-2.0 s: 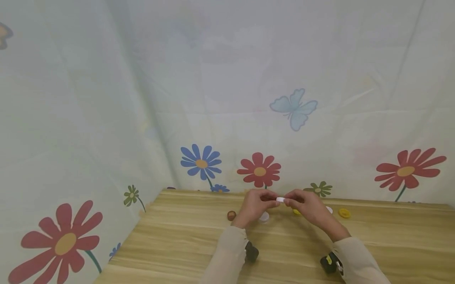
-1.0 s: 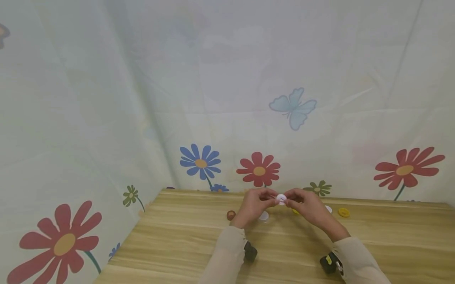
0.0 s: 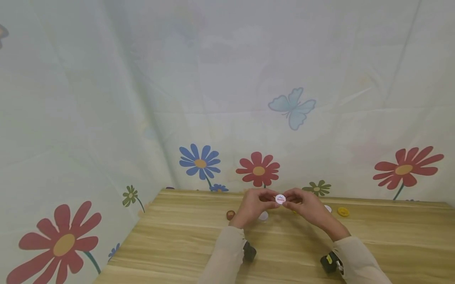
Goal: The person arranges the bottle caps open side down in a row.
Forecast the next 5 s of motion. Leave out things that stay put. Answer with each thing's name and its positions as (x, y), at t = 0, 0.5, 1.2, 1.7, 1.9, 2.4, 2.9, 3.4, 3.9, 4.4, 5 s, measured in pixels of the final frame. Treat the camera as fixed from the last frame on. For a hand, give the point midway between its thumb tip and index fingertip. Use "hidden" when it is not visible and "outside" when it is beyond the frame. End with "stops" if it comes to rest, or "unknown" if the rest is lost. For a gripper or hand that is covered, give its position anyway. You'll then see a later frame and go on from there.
white bottle cap with printed top: (280, 199) (280, 201) (279, 206) (279, 209) (278, 210) (277, 213) (277, 214) (277, 215) stops
left hand: (274, 198) (274, 201) (274, 207) (273, 209) (272, 210) (271, 213) (271, 214) (271, 214) (277, 208) (284, 206) (288, 204)
right hand: (277, 199) (276, 200) (275, 206) (273, 210) (274, 211) (274, 213) (274, 214) (274, 214) (281, 208) (292, 207) (295, 204)

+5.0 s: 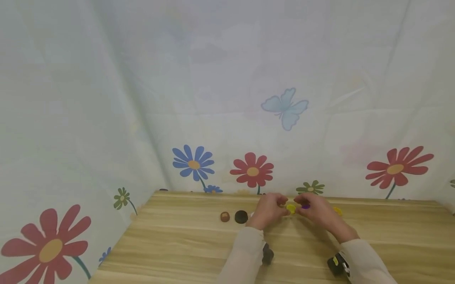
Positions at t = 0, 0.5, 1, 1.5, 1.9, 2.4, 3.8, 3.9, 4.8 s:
yellow bottle cap with printed top: (291, 208) (291, 208) (290, 207) (290, 207) (290, 206) (288, 200) stops

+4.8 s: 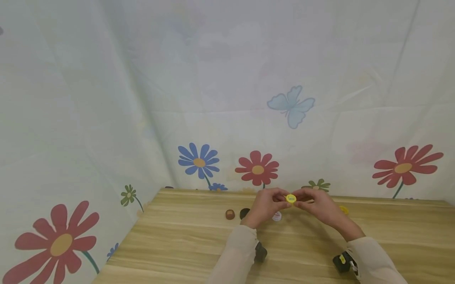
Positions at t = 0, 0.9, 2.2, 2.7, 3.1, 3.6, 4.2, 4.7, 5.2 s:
yellow bottle cap with printed top: (291, 198) (291, 202) (292, 211) (291, 212) (291, 213) (291, 213) (291, 213) (294, 218) (294, 218)
left hand: (285, 199) (285, 202) (285, 211) (284, 212) (284, 213) (284, 213) (285, 212) (292, 206) (297, 203)
right hand: (287, 198) (286, 202) (288, 211) (288, 213) (288, 213) (287, 214) (288, 212) (295, 205) (305, 201)

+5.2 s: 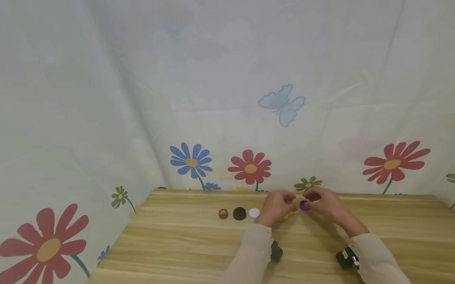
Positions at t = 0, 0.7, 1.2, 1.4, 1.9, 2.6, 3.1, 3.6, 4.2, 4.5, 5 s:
purple bottle cap: (304, 205) (304, 205) (305, 203) (304, 204) (305, 203) (302, 199) (299, 202) (299, 199) stops

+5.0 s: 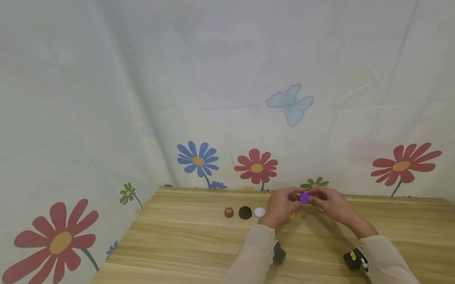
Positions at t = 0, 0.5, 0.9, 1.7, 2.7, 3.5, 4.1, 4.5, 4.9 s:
purple bottle cap: (305, 197) (304, 198) (304, 199) (304, 200) (302, 205) (302, 209) stops
left hand: (298, 196) (298, 197) (298, 199) (296, 199) (294, 205) (295, 208) stops
right hand: (301, 196) (299, 197) (299, 198) (298, 199) (297, 206) (297, 209) stops

